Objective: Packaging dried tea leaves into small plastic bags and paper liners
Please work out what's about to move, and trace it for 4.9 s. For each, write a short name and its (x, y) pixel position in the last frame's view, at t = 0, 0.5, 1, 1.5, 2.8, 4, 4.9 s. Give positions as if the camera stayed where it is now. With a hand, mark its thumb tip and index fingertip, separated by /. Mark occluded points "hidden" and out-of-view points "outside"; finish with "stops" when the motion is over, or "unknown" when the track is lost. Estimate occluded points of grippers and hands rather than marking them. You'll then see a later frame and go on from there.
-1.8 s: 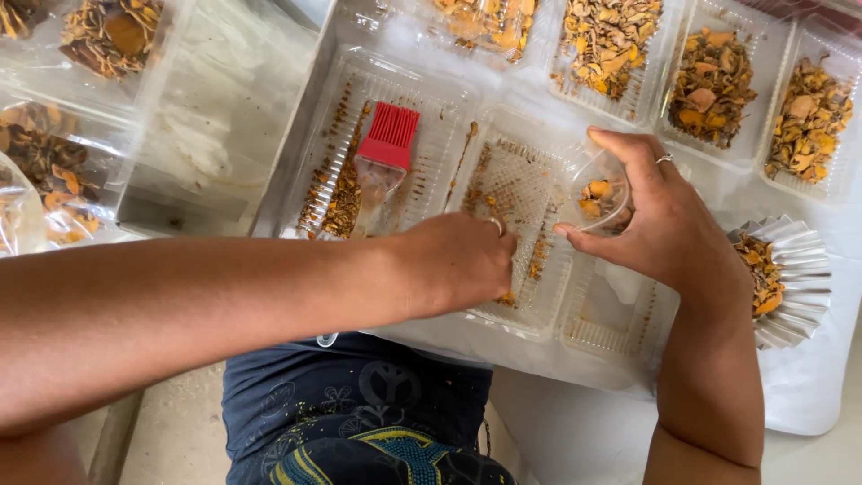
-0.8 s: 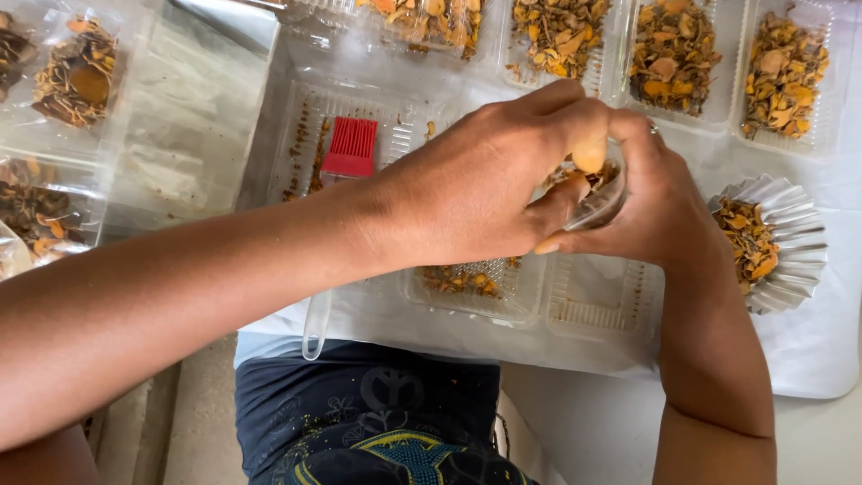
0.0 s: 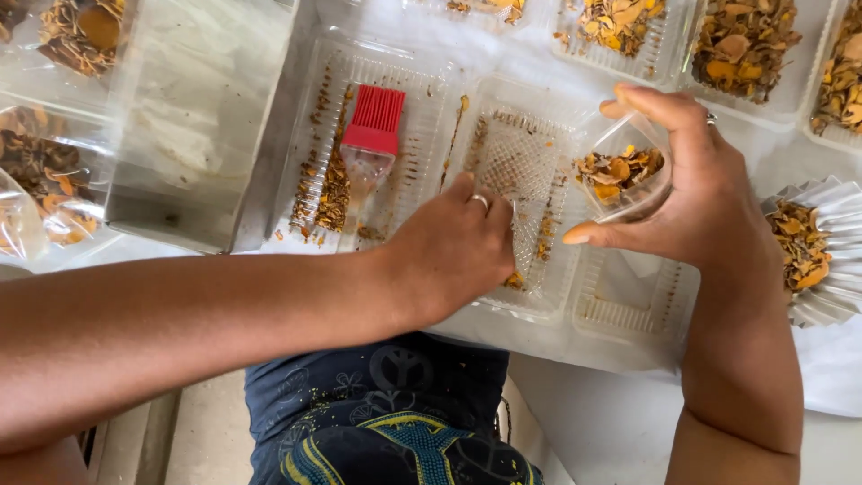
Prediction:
small clear zip bag of tea leaves: (620, 170) (613, 171) (632, 182) (646, 172) (715, 198) (588, 229) (609, 234)
left hand: (477, 233)/(485, 230) (490, 281)/(496, 291) (613, 143)/(682, 145) (498, 243)/(501, 248) (674, 348)/(702, 179) (548, 200)/(609, 195) (549, 143)/(543, 189)
right hand: (577, 245)/(634, 87) (573, 248)/(627, 90) (577, 251)/(628, 116) (604, 258)/(652, 90) (616, 268)/(809, 102) (639, 238)/(640, 198) (741, 259)/(747, 239)

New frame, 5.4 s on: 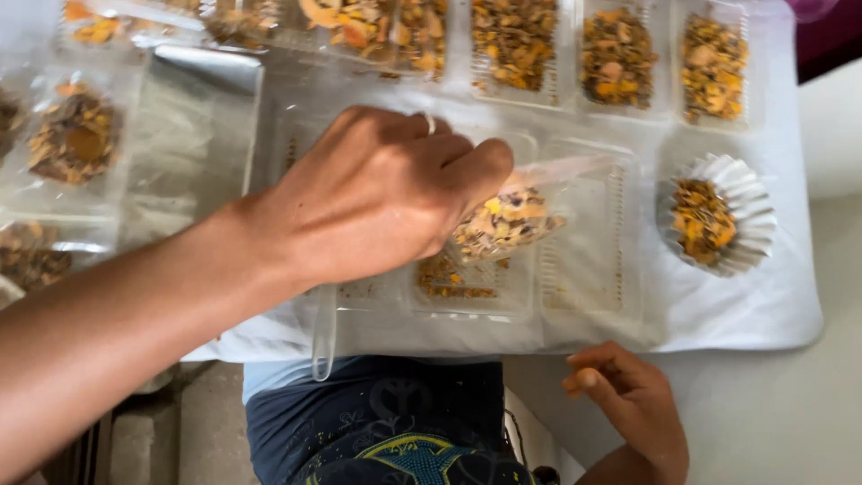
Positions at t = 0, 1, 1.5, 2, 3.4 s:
small clear zip bag of tea leaves: (509, 213) (711, 233) (725, 223) stops
red silicone brush with clear handle: (325, 317) (325, 317) (325, 317) (368, 205) (472, 53)
left hand: (423, 153)/(466, 178) (508, 254)/(513, 231) (305, 209)/(317, 197) (327, 277)/(337, 245) (415, 143)/(423, 147)
right hand: (585, 373)/(573, 366) (766, 264)/(757, 267) (711, 312)/(713, 321) (530, 312)/(515, 286) (553, 335)/(555, 314)

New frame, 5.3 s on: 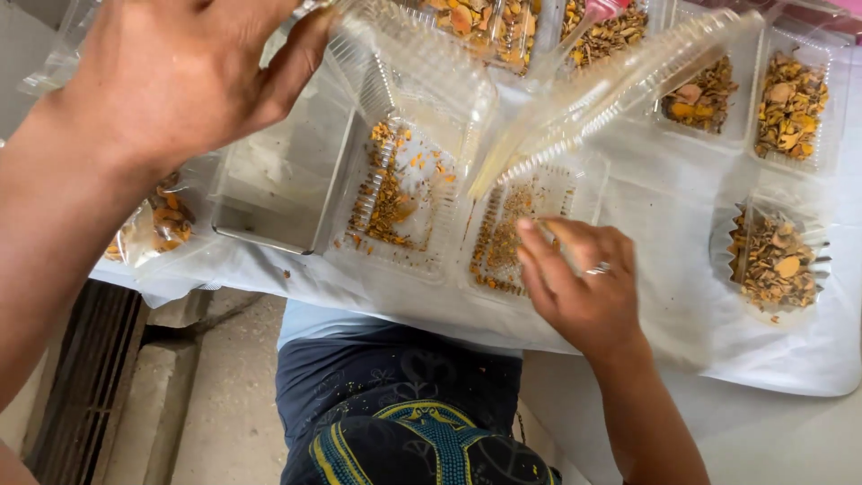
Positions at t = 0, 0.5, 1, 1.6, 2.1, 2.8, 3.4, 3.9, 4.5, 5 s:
small clear zip bag of tea leaves: (777, 256) (777, 256) (777, 256) (777, 256) (777, 256) (777, 256) (777, 256) (777, 256) (777, 256) (733, 262)
clear plastic clamshell container: hidden (490, 160) (480, 194) (493, 224) (512, 305) (104, 105) (129, 82) (130, 99) stops
clear plastic clamshell container: (461, 216) (461, 216) (461, 216) (461, 216) (498, 323) (104, 125) (128, 97) (131, 108) stops
fluted metal cup with tea leaves: (773, 253) (773, 253) (773, 253) (773, 253) (773, 253) (773, 253) (773, 253) (773, 253) (773, 253) (738, 254)
right hand: (525, 246)/(523, 225) (621, 203)/(639, 183) (600, 222)/(630, 182) (572, 259)/(609, 208) (598, 308)/(601, 265) outside (536, 207)/(538, 119) (738, 328)/(720, 285) (860, 270)/(825, 263) (781, 278)/(787, 270)

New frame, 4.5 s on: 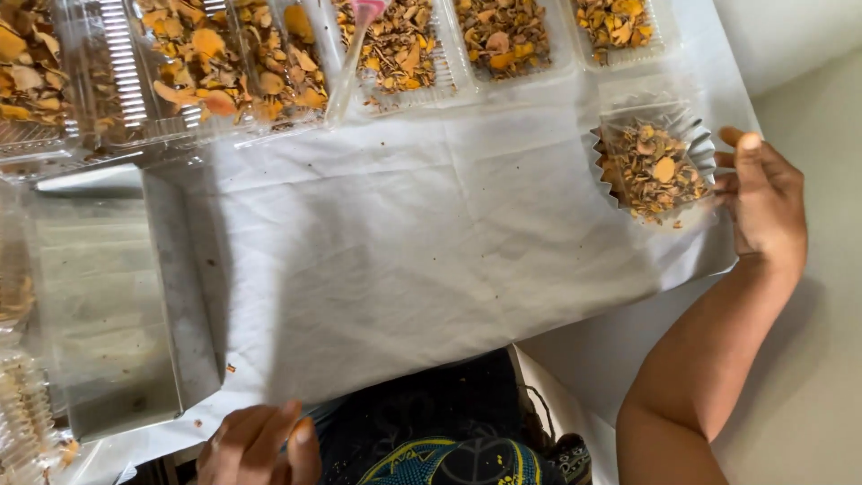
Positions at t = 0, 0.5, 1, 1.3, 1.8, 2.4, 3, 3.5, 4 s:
small clear zip bag of tea leaves: (653, 164) (626, 187) (425, 311) (317, 380) outside outside outside stops
fluted metal cup with tea leaves: (653, 162) (627, 177) (422, 279) (442, 295) (474, 232) (476, 228) (472, 221) (437, 256) (352, 266)
left hand: (294, 420)/(310, 421) (337, 389)/(331, 377) (365, 267)/(356, 229) (298, 325)/(323, 290) outside outside outside outside (218, 454)/(208, 429)
right hand: (749, 135)/(724, 134) (685, 174)/(690, 161) (491, 259)/(489, 241) (490, 256)/(496, 242) (538, 217)/(547, 204) (542, 207)/(547, 201) (543, 203)/(549, 194) (509, 230)/(522, 209) (445, 251)/(445, 202)

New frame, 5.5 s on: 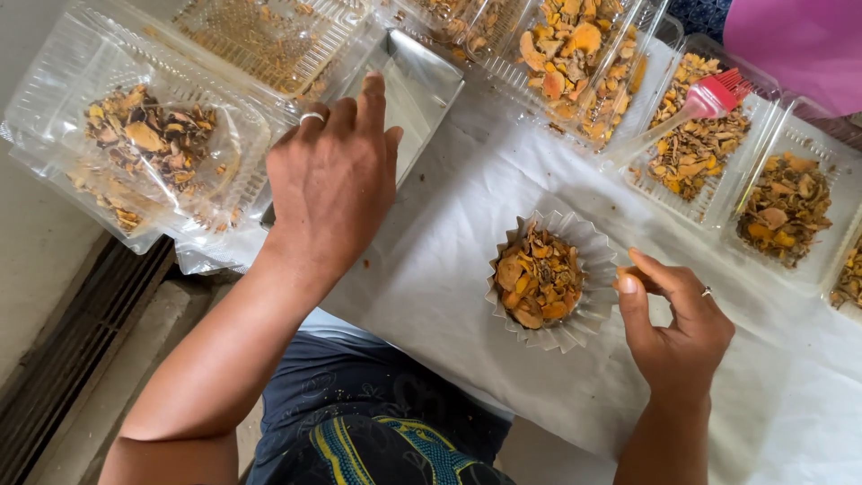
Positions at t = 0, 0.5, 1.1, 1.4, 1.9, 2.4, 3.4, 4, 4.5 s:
small clear zip bag: hidden hidden (701, 366) (752, 353) (720, 313) (678, 325) (667, 274) (682, 327) (696, 314)
left hand: (390, 131)/(368, 79) (353, 167)/(380, 110) (603, 402)/(641, 378) (593, 372)/(642, 338) (671, 357)/(734, 314) (645, 332)/(733, 332) (565, 274)/(655, 271) (614, 332)/(704, 302) (545, 265)/(583, 250)
right hand: (630, 279)/(637, 257) (619, 280)/(628, 256) (732, 343)/(820, 270) (786, 333)/(836, 342) (649, 344)/(762, 320) (600, 325)/(750, 273) (805, 302)/(795, 297) (605, 331)/(727, 278) (654, 347)/(719, 269)

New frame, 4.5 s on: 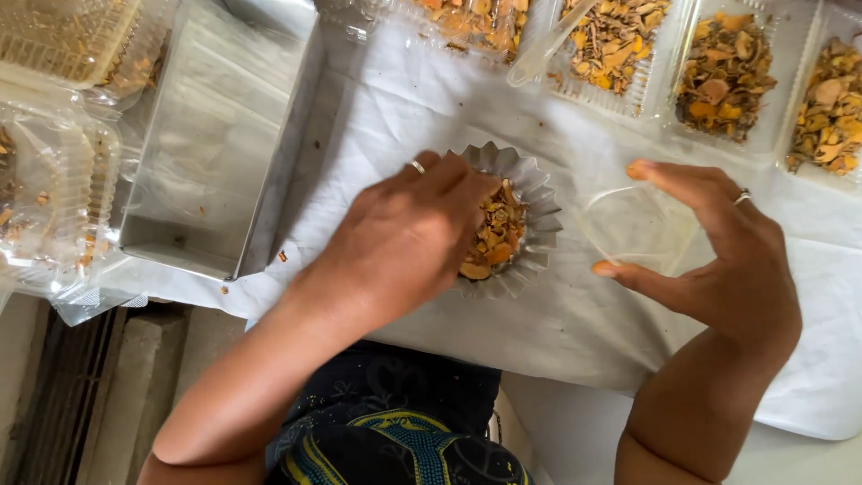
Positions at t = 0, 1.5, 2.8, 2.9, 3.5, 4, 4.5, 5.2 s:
small clear zip bag: (633, 226) (585, 230) (580, 238) (603, 240) (611, 220) (594, 219) (580, 240) (585, 237)
left hand: (457, 217)/(493, 190) (480, 233)/(490, 240) (496, 269)/(583, 232) (477, 250)/(555, 213) (507, 290)/(506, 219) (496, 252)/(495, 255) (527, 240)/(563, 185) (564, 248)/(567, 194)
right hand: (599, 273)/(648, 171) (559, 278)/(586, 171) (553, 294)/(591, 177) (578, 307)/(626, 178) (575, 276)/(636, 157) (560, 276)/(612, 158) (545, 289)/(592, 177) (549, 289)/(583, 176)

